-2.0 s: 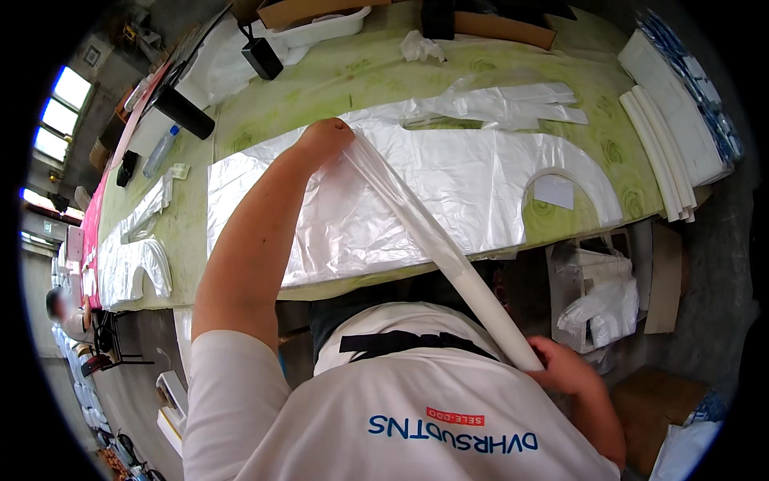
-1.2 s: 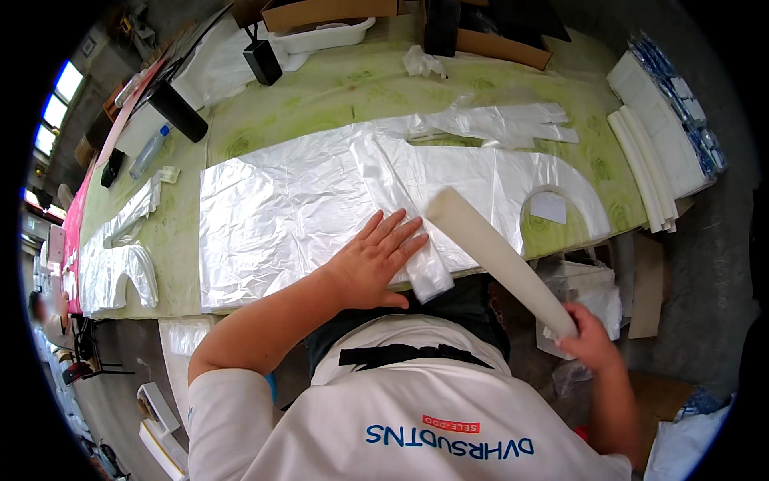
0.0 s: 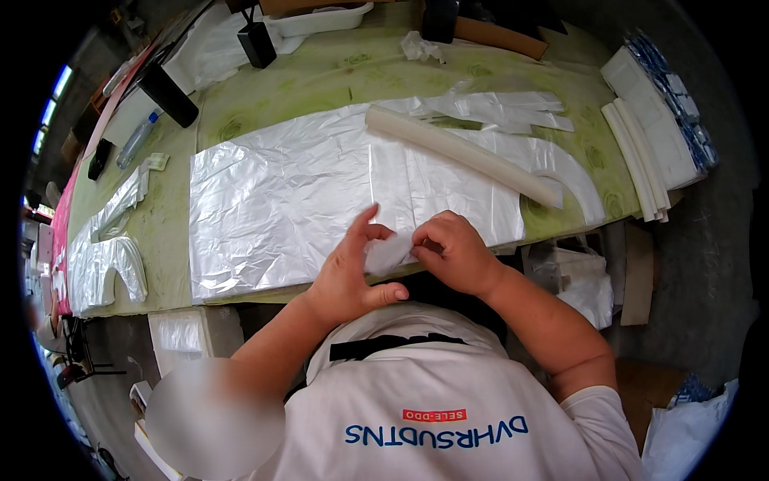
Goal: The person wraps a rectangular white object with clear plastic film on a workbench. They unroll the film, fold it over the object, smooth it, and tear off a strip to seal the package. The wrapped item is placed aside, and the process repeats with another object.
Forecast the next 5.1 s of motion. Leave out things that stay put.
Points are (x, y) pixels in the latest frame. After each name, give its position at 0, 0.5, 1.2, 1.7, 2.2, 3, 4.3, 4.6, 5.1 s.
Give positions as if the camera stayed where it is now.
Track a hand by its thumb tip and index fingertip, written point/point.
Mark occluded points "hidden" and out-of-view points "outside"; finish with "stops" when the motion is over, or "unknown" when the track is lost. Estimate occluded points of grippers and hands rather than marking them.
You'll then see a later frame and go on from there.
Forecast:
thin white plastic apron: (390, 222) (391, 203) (396, 255) (396, 254) (386, 226) (384, 224) (261, 307) (181, 364) (204, 364)
left hand: (405, 291)/(380, 213) (384, 236)/(367, 177) (376, 286)/(396, 239) (365, 268)/(384, 248) (370, 247)/(354, 200) (389, 307)/(392, 292) (243, 324)/(240, 313) (165, 367)/(164, 360) (196, 359)/(193, 354)
right hand: (418, 253)/(418, 241) (416, 215)/(420, 209) (427, 286)/(424, 266) (424, 269)/(413, 255) (406, 240)/(415, 241) (407, 241)/(404, 209) (401, 295)/(399, 285) (392, 299)/(388, 290) (384, 304)/(381, 295)

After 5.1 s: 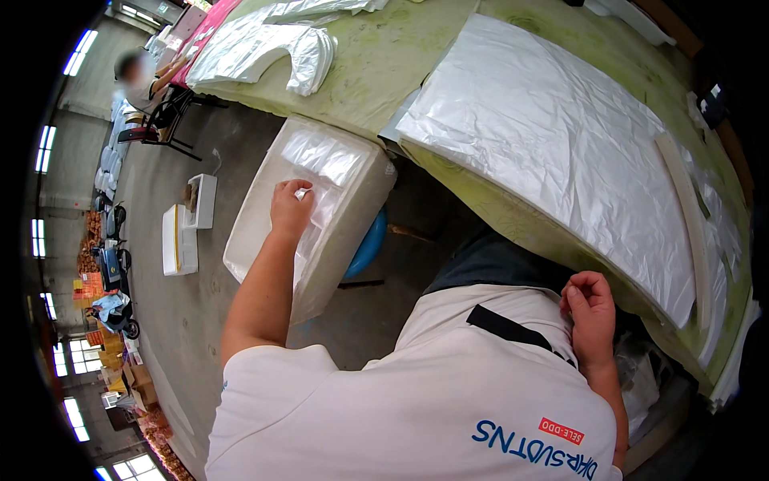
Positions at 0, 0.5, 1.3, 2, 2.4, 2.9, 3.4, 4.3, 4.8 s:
long white tube: (692, 222) (692, 222) (647, 229) (660, 240) (660, 240) (660, 240) (660, 240) (658, 234) (669, 228)
thin white plastic apron: (310, 200) (317, 175) hidden hidden hidden hidden hidden hidden hidden
thin white plastic apron: (580, 153) (580, 153) (580, 153) (580, 153) (612, 189) (623, 193) (625, 214) (584, 172) (604, 181)
left hand: (306, 189)/(306, 183) (312, 173)/(312, 165) (655, 279)/(671, 254) (667, 300)/(679, 282) (673, 273)/(668, 264) (677, 270)/(674, 256) (715, 223)/(714, 218) (616, 223)/(641, 175) (638, 218)/(661, 201)
right hand: (569, 289)/(572, 279) (681, 295)/(697, 274) (611, 308)/(633, 280) (608, 324)/(622, 299) (626, 348)/(636, 333) (698, 265)/(723, 254) (699, 271)/(718, 256) (669, 293)/(688, 278) (619, 285)/(638, 261)

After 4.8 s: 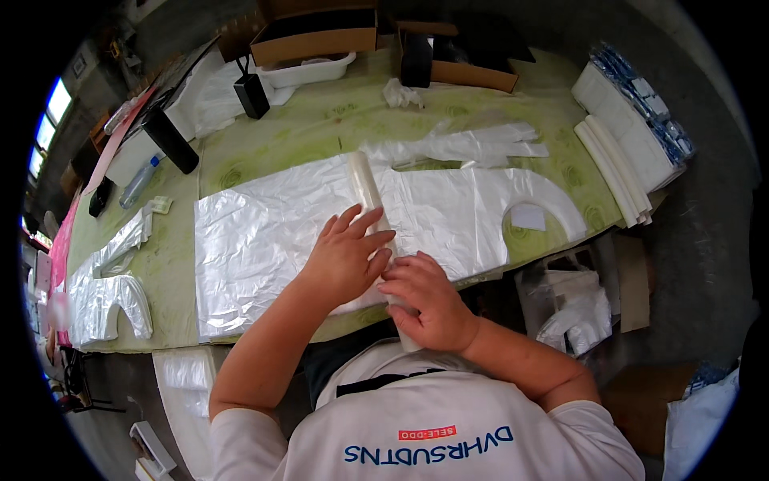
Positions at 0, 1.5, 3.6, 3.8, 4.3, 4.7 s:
long white tube: (382, 247) (340, 262) (335, 306) (334, 297) (346, 294) (405, 265)
thin white plastic apron: (367, 228) (339, 232) (327, 272) (327, 262) (341, 264) (387, 243)
left hand: (377, 251)/(384, 220) (310, 272)/(299, 244) (340, 316)/(309, 281) (364, 343)/(314, 298) (370, 348)/(320, 309) (402, 261)/(403, 232)
right hand: (399, 309)/(388, 287) (329, 292)/(318, 274) (371, 314)/(362, 301) (371, 308)/(367, 303) (364, 317)/(357, 326) (422, 296)/(417, 295)

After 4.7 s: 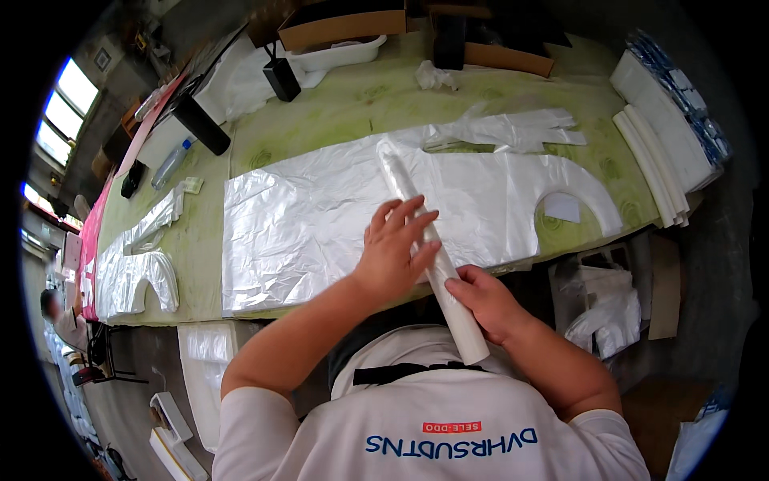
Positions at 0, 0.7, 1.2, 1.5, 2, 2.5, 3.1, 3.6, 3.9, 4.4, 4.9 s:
long white tube: (430, 249) (443, 262) (480, 305) (523, 354) (480, 240) (492, 156) (490, 162) stops
thin white plastic apron: (418, 226) (423, 235) (417, 242) (412, 227) (424, 236) (424, 236) (423, 221) (420, 224) (434, 260) (433, 241) (434, 252)
left hand: (428, 244)/(430, 215) (385, 167)/(382, 172) (364, 168)/(359, 166) (369, 150)/(359, 136) (425, 314)/(451, 259) (413, 306)/(454, 277) (408, 262)/(387, 211) (442, 272)/(425, 214) (422, 306)/(443, 256) (416, 247)/(410, 206) (415, 264)/(407, 202)
right hand: (446, 282)/(442, 281) (470, 305)/(467, 290) (534, 383)/(529, 354) (563, 407)/(560, 381) (553, 287)/(549, 248) (516, 224)/(510, 191) (434, 237)/(443, 236) (434, 242)/(441, 222) (454, 295)/(453, 273) (453, 252)/(459, 248) (452, 263)/(458, 253)

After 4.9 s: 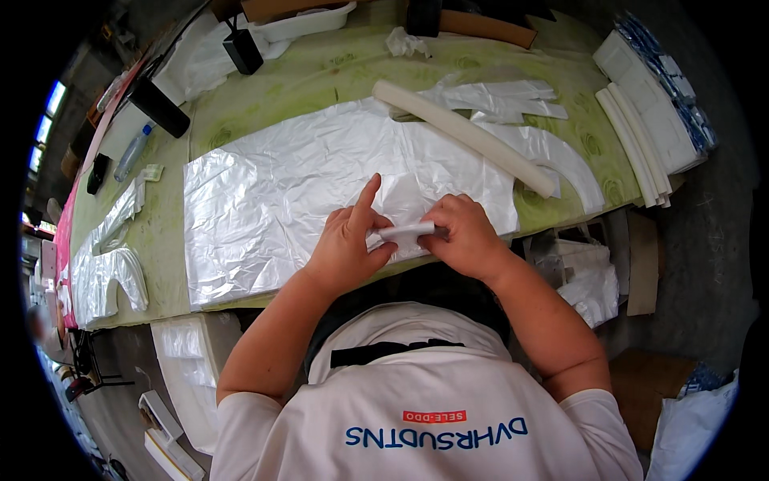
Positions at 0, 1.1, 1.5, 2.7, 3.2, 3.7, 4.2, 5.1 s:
long white tube: (467, 133) (467, 133) (467, 133) (467, 133) (467, 133) (467, 133) (435, 157) (416, 208)
thin white plastic apron: (406, 228) (404, 205) (398, 203) (203, 323) (198, 368) (192, 349) hidden hidden
thin white plastic apron: (340, 186) (340, 186) (340, 186) (340, 186) (340, 186) (340, 186) (340, 186) (376, 192)
left hand: (386, 242)/(376, 176) (413, 243)/(405, 192) (411, 308)/(411, 286) (199, 337)/(197, 330) (180, 375)/(180, 368) (174, 374)/(170, 371) (272, 291)/(267, 279) (481, 228)/(477, 207)
right hand: (426, 240)/(433, 229) (421, 213)/(426, 196) (418, 219)/(412, 185) (416, 287)/(411, 271) (403, 292)/(398, 282) (468, 219)/(464, 203) (486, 229)/(491, 184) (454, 295)/(449, 280)

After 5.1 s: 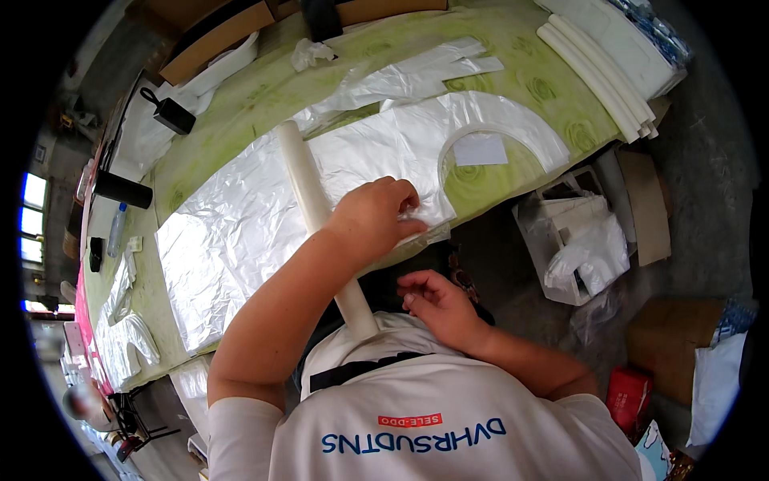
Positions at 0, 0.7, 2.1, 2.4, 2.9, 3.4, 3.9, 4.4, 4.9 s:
long white tube: (322, 228) (322, 228) (299, 242) (288, 244) (260, 260) (246, 263) (245, 264) (249, 267) (241, 274)
thin white plastic apron: (318, 210) (318, 201) (321, 203) (315, 206) (305, 210) (300, 212) (289, 219) (289, 215) (279, 214)
left hand: (416, 225)/(409, 202) (387, 196)/(377, 193) (283, 247)/(273, 216) (293, 248)/(278, 213) (284, 250)/(284, 232) (278, 282)/(265, 254) (277, 281)/(263, 256) (272, 273)/(261, 252) (261, 270)/(272, 244)
right hand: (407, 299)/(399, 284) (417, 218)/(413, 195) (444, 138)/(440, 113) (323, 311)/(302, 290) (320, 237)/(306, 216) (334, 112)/(344, 90) (437, 106)/(433, 76) (282, 201)/(269, 158) (268, 295)/(253, 288)

